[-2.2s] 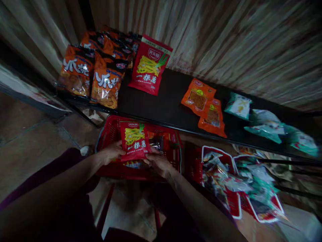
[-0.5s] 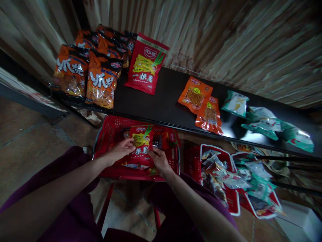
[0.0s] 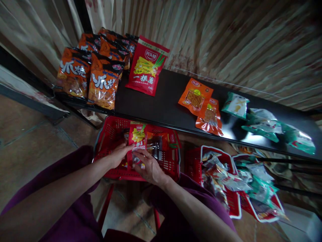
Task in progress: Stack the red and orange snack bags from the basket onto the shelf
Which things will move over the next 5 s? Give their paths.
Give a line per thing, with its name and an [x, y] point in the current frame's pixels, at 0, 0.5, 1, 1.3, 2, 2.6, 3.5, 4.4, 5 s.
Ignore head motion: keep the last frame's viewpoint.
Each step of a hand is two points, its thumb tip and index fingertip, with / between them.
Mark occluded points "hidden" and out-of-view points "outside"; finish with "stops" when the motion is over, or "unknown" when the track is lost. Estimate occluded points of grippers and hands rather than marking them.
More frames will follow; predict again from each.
red snack bag with yellow sticks picture: [137, 145] [139, 150] [141, 153] [141, 153] [139, 154] [142, 155] [136, 145] [134, 143] [137, 145]
left hand: [137, 144]/[137, 143] [135, 147]/[135, 146] [138, 149]/[139, 149] [136, 142]/[138, 143] [131, 138]/[134, 139] [135, 144]/[137, 143] [128, 136]/[128, 137] [130, 139]/[131, 139] [132, 140]/[135, 141]
right hand: [134, 166]/[132, 153] [155, 144]/[155, 142] [156, 143]/[153, 145] [154, 144]/[153, 145] [152, 145]/[149, 146] [154, 144]/[152, 145] [152, 146]/[149, 147] [148, 153]/[148, 150] [150, 156]/[145, 141]

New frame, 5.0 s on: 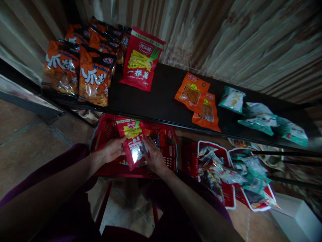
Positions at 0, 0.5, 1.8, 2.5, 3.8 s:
red snack bag with yellow sticks picture: [133, 143] [138, 143] [136, 148] [138, 146] [137, 67]
left hand: [128, 137]/[131, 138] [131, 137]/[135, 141] [135, 146]/[134, 143] [130, 157]/[133, 148] [133, 92]/[131, 73]
right hand: [146, 153]/[142, 138] [138, 153]/[137, 140] [141, 152]/[140, 148] [139, 160]/[137, 150] [141, 76]/[143, 73]

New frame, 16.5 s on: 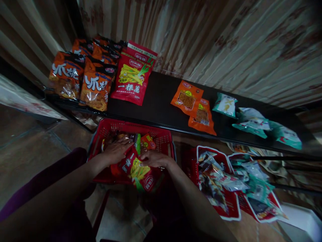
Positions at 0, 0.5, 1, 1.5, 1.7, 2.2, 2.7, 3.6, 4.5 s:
red snack bag with yellow sticks picture: [137, 169] [144, 170] [142, 164] [139, 156] [139, 156] [139, 158] [137, 162] [133, 165] [135, 155]
left hand: [124, 155]/[133, 146] [130, 160]/[130, 158] [128, 151]/[128, 151] [125, 140]/[126, 142] [124, 140]/[126, 143] [120, 141]/[121, 144] [117, 149]/[116, 154] [123, 156]/[124, 163] [126, 162]/[126, 161]
right hand: [140, 166]/[144, 167] [142, 163]/[140, 162] [141, 157]/[140, 158] [140, 147]/[138, 147] [141, 146]/[138, 146] [139, 148]/[137, 148] [137, 153]/[136, 153] [135, 156]/[131, 157] unknown

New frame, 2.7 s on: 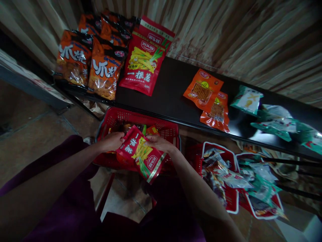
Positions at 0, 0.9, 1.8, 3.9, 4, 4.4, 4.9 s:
red snack bag with yellow sticks picture: [142, 153] [138, 154] [141, 146] [139, 140] [139, 140] [135, 146] [135, 146]
left hand: [124, 139]/[123, 142] [129, 146]/[130, 152] [132, 151]/[132, 150] unknown

